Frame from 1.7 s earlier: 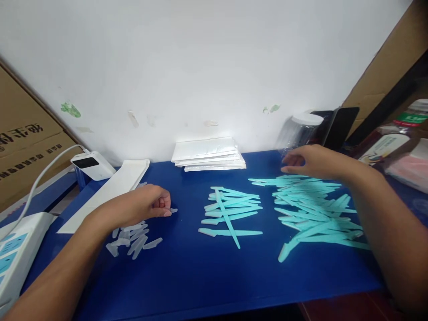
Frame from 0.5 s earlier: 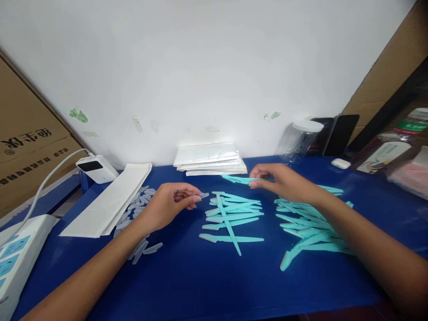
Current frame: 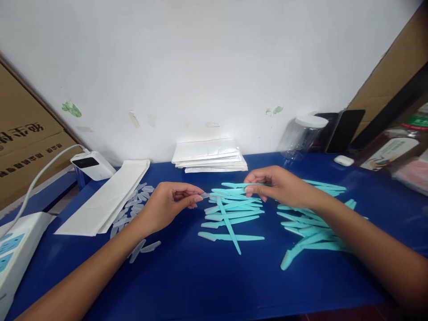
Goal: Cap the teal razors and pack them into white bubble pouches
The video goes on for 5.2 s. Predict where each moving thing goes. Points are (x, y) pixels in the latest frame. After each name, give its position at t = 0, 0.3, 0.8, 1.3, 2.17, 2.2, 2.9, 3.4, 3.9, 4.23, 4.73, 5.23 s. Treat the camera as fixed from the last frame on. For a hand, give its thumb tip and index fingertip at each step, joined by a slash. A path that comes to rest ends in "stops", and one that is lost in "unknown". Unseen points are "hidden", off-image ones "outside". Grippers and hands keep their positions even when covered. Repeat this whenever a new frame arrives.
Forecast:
clear razor cap: (205, 195) (207, 197) (208, 203) (207, 205) (210, 187) (210, 187) hidden hidden hidden hidden hidden hidden
few teal razors: (241, 185) (240, 185) (235, 183) (236, 189) (237, 186) (237, 187) (237, 186) (238, 187) (238, 185) (238, 186) (230, 190) (228, 192)
left hand: (204, 198)/(204, 195) (205, 199)/(205, 195) (210, 199)/(197, 172) (209, 203)/(204, 176) (196, 201)/(203, 187) (195, 202)/(205, 189) (198, 206)/(214, 195) (198, 205)/(216, 196) (198, 204)/(215, 195) (201, 207)/(222, 197) (204, 217)/(230, 211) unknown
right hand: (245, 193)/(247, 194) (242, 191)/(245, 193) (237, 188)/(241, 191) (239, 193)/(240, 197) (240, 193)/(252, 202) (241, 193)/(251, 202) (241, 194)/(250, 203) (241, 194)/(250, 202) (242, 191)/(250, 201) (241, 195)/(247, 202) (234, 199)/(238, 208) (230, 202)/(234, 208)

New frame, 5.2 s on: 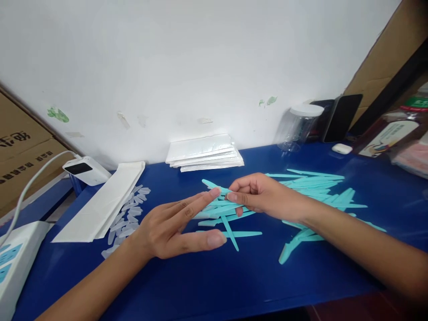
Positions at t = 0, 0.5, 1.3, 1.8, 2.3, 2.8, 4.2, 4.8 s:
few teal razors: (221, 191) (240, 172) (232, 197) (227, 214) (223, 222) (227, 190) hidden hidden
clear razor cap: hidden (151, 249) (185, 190) (197, 198) (207, 210) hidden hidden hidden
pile of capped teal razors: (227, 215) (227, 215) (227, 215) (227, 215) (227, 215) (227, 215) (222, 188) (222, 187)
pile of clear razor caps: (126, 218) (126, 218) (126, 218) (126, 218) (126, 218) (126, 218) (126, 218) (127, 228)
right hand: (223, 201)/(229, 206) (236, 175)/(242, 181) unknown

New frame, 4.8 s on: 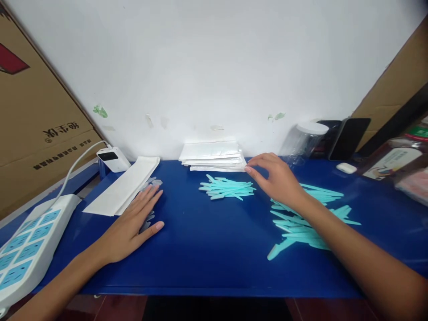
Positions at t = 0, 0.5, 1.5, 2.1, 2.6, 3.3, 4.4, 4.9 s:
pile of clear razor caps: (147, 203) (151, 189) stops
teal razor: hidden (280, 184) (258, 161) (228, 180) (225, 186) (224, 185) (223, 186) (226, 196)
clear razor cap: hidden (178, 190) (188, 196) (198, 182) (203, 185) (206, 184) (207, 186) hidden
left hand: (161, 223)/(163, 190) (190, 190)/(189, 188) (193, 198)/(186, 194) (198, 179)/(200, 188) (203, 183)/(203, 186) (204, 183)/(204, 183) (200, 178)/(204, 189) (199, 188)/(204, 179)
right hand: (248, 167)/(246, 169) (274, 160)/(276, 164) (260, 165)/(266, 168) (235, 183)/(239, 186) (229, 191)/(233, 193) (228, 193)/(234, 194) (228, 192)/(229, 190) (267, 161)/(267, 164)

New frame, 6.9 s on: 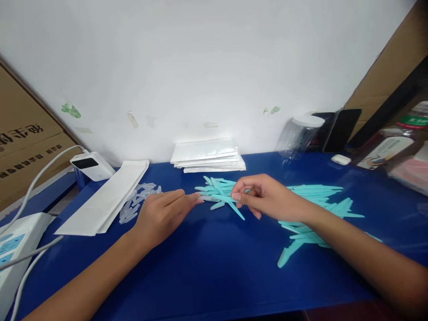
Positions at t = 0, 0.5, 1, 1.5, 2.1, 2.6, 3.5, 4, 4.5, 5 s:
teal razor: (226, 198) (228, 205) (225, 212) (225, 225) stops
clear razor cap: (205, 198) (206, 201) (215, 210) (201, 219) stops
bunch of teal razors: hidden hidden hidden hidden hidden (306, 189) (267, 173) (260, 177) (260, 170) (237, 185)
clear razor cap: hidden hidden hidden hidden hidden hidden hidden (182, 235) (177, 257) (177, 257)
clear razor cap: hidden hidden hidden hidden hidden (182, 196) hidden hidden (183, 188) (192, 192)
left hand: (198, 203)/(199, 199) (194, 204)/(201, 205) (202, 212)/(213, 211) (195, 198)/(204, 192) (205, 197)/(209, 191) (201, 191)/(206, 191) (202, 192)/(208, 190) (203, 197)/(210, 192) (195, 184)/(200, 192) (193, 184)/(196, 190)
right hand: (230, 202)/(237, 205) (228, 206)/(237, 211) (225, 210)/(228, 214) (245, 176)/(239, 178) (280, 182)/(282, 181) (312, 191)/(305, 182) (270, 182)/(276, 182) (261, 181)/(270, 184) (261, 174)/(272, 177) (235, 188)/(248, 195)

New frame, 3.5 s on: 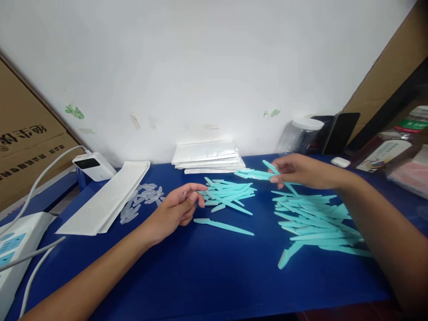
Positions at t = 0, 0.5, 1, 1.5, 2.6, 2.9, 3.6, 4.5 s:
bunch of teal razors: (266, 175) (259, 179) (260, 172) (237, 187) (240, 187) (237, 191) (239, 179) (243, 186)
clear razor cap: hidden (182, 236) (177, 259) stops
clear razor cap: hidden hidden (183, 189) (193, 193) (203, 192) (206, 198) (211, 177) hidden
left hand: (202, 193)/(209, 191) (204, 199)/(210, 193) (195, 185)/(200, 193) (194, 186)/(196, 192) (185, 196)/(200, 191) (188, 206)/(205, 198) (178, 182)/(184, 184) (204, 238)/(196, 237)
right hand: (269, 184)/(276, 184) (261, 183)/(270, 186) (260, 176)/(272, 179) (235, 190)/(248, 196) (243, 186)/(262, 193) (237, 192)/(261, 197) (240, 183)/(258, 191) (246, 192)/(258, 195)

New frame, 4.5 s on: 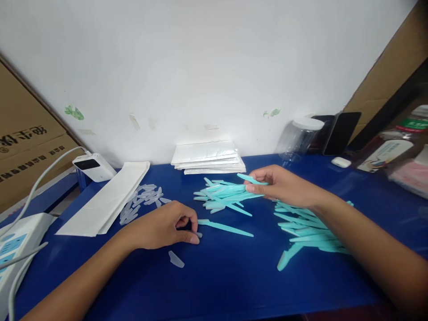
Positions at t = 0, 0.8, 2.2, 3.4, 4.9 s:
bunch of teal razors: (243, 186) (239, 195) (232, 199) (240, 185) (236, 195)
clear razor cap: (176, 259) (176, 259) (176, 259) (194, 191) (201, 196)
clear razor cap: (198, 235) (199, 202) (201, 198) hidden hidden
left hand: (203, 239)/(195, 237) (200, 202)/(195, 217) (203, 198)/(200, 208) (197, 192)/(188, 196) (190, 206)/(209, 198)
right hand: (245, 192)/(258, 195) (241, 199)/(254, 202) (232, 202)/(245, 206) (241, 187)/(254, 193) (238, 199)/(258, 202)

